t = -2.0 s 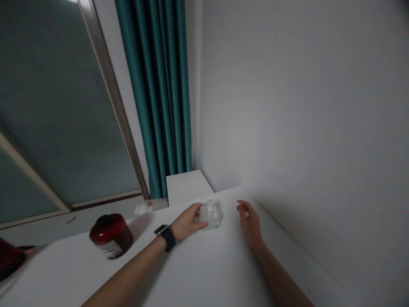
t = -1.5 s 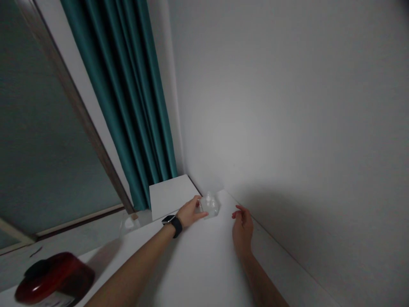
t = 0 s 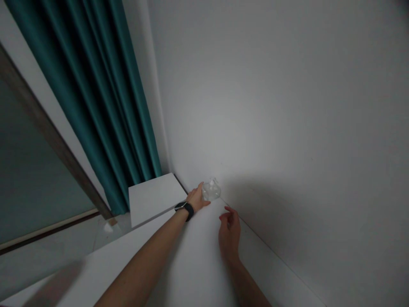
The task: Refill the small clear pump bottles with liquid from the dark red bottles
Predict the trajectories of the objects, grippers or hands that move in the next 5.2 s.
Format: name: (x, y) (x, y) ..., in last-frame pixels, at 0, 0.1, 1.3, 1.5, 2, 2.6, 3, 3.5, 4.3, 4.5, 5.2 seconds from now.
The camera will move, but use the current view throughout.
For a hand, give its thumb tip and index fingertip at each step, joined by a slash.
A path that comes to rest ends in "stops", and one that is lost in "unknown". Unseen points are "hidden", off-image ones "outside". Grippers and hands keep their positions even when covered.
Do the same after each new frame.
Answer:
left hand: (210, 203)/(204, 183) (210, 203)/(204, 183) (176, 260)/(178, 255) (161, 288)/(164, 278) outside outside unknown
right hand: (225, 215)/(225, 209) (225, 215)/(225, 209) (205, 234)/(202, 228) (184, 261)/(179, 253) outside outside outside unknown

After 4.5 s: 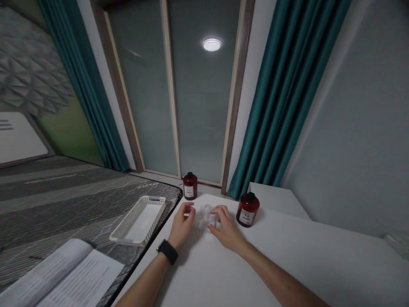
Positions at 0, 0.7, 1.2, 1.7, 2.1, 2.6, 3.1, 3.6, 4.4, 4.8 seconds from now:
small clear pump bottle: (206, 218) (208, 221) (227, 242) (259, 266) (247, 266) (237, 267) (254, 278) (254, 279) (255, 282) (255, 282)
dark red bottle with white label: (190, 187) (190, 188) (206, 208) (239, 227) stops
white pump head with tube: (206, 211) (207, 212) (227, 233) (261, 259) (249, 260) (238, 262) (259, 275) (260, 274) (262, 278) (264, 278)
black screw cap: (190, 174) (190, 175) (207, 193) (241, 209) stops
left hand: (194, 209)/(194, 205) (196, 183)/(192, 179) (212, 205)/(210, 196) (246, 224)/(245, 210) (228, 221)/(227, 207) (235, 281)/(238, 252) (255, 300)/(251, 265) (256, 302)/(252, 266) (258, 306)/(253, 269) (258, 306)/(253, 269)
right hand: (211, 227)/(210, 217) (212, 227)/(211, 218) (233, 253)/(231, 241) (273, 286)/(269, 270) (267, 292)/(256, 267) (262, 291)/(247, 266) (275, 279)/(261, 266) (260, 276)/(259, 254) (263, 282)/(267, 252) (264, 284)/(268, 249)

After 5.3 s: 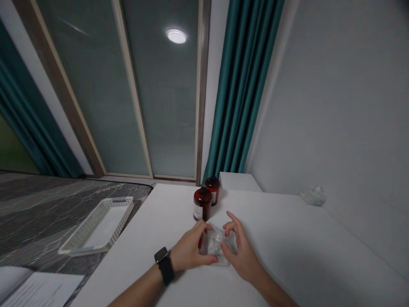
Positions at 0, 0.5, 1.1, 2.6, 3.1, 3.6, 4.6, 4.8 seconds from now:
white pump head with tube: (219, 238) (220, 238) (222, 237) (223, 237) (223, 236) (228, 230) (240, 221) (239, 221)
right hand: (223, 241)/(228, 214) (221, 247)/(221, 219) (223, 244)/(224, 218) (223, 243)/(224, 218) (224, 243)/(225, 217) (229, 236)/(229, 221) (241, 221)/(244, 215) (240, 220)/(242, 215)

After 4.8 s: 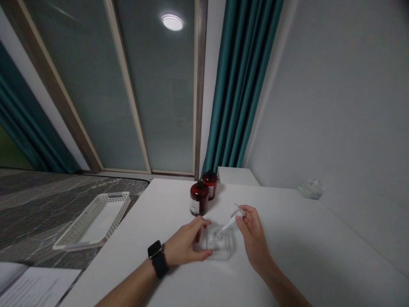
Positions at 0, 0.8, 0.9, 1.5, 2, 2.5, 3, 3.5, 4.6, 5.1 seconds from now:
small clear pump bottle: (216, 241) (220, 240) (220, 240) (220, 240) (220, 240) (221, 241) (218, 241) (216, 240) (224, 238) (225, 222)
dark red bottle with white label: (199, 199) (199, 199) (199, 199) (199, 199) (199, 199) (199, 199) (199, 199) (199, 199) (198, 204) (194, 219)
white pump head with tube: (236, 216) (250, 211) (251, 211) (245, 215) (243, 213) (249, 209) stops
black screw cap: (200, 184) (200, 184) (200, 184) (200, 184) (200, 184) (200, 184) (200, 184) (200, 184) (199, 190) (195, 203)
left hand: (209, 254)/(211, 228) (204, 249)/(209, 226) (204, 248)/(208, 226) (204, 248)/(209, 226) (203, 248)/(209, 225) (204, 248)/(209, 225) (206, 250)/(209, 226) (206, 250)/(210, 225) (203, 205)/(198, 187) (197, 224)/(196, 199)
right hand: (237, 215)/(240, 209) (245, 210)/(249, 205) (247, 210)/(249, 206) (243, 223)/(239, 207) (243, 218)/(239, 211) (251, 213)/(244, 204) (237, 220)/(232, 213) (222, 251)/(215, 225) (223, 242)/(217, 216) (229, 222)/(228, 205)

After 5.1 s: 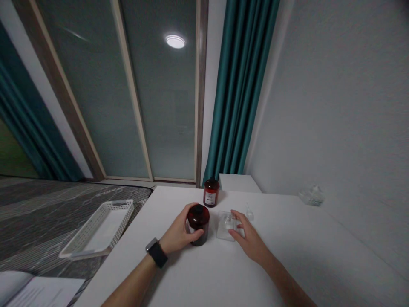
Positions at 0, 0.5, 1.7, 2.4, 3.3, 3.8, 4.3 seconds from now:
dark red bottle with white label: (198, 225) (198, 225) (206, 236) stops
black screw cap: (199, 210) (199, 210) (208, 219) stops
left hand: (201, 230)/(199, 205) (201, 231)/(199, 206) (207, 238)/(204, 219) (209, 238)/(204, 217) (210, 241)/(206, 219) stops
right hand: (232, 229)/(231, 212) (231, 215)/(231, 202) (207, 220)/(209, 205) (211, 220)/(214, 205) (214, 221)/(216, 205) (215, 221)/(213, 211) (213, 222)/(210, 212)

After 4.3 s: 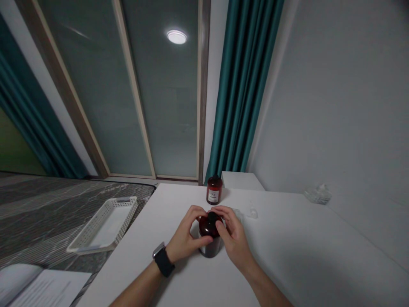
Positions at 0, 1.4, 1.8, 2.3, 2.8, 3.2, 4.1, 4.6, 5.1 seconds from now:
dark red bottle with white label: (210, 234) (210, 234) (210, 234) (211, 235) (212, 234) (212, 234) (211, 235) (213, 238) (216, 242)
black screw cap: (212, 217) (212, 216) (220, 211) (247, 219) (256, 225) stops
left hand: (214, 238)/(210, 219) (214, 239)/(210, 219) (214, 239)/(209, 219) (214, 237)/(210, 219) (213, 235)/(210, 218) (214, 235)/(210, 219) (199, 215)/(204, 214) (200, 216)/(201, 224) (201, 215)/(201, 223)
right hand: (217, 220)/(213, 210) (214, 220)/(213, 213) (221, 215)/(224, 210) (248, 220)/(246, 215) (256, 225)/(254, 217) (256, 227)/(253, 215) (210, 229)/(213, 208) (212, 225)/(213, 207) (215, 237)/(215, 215)

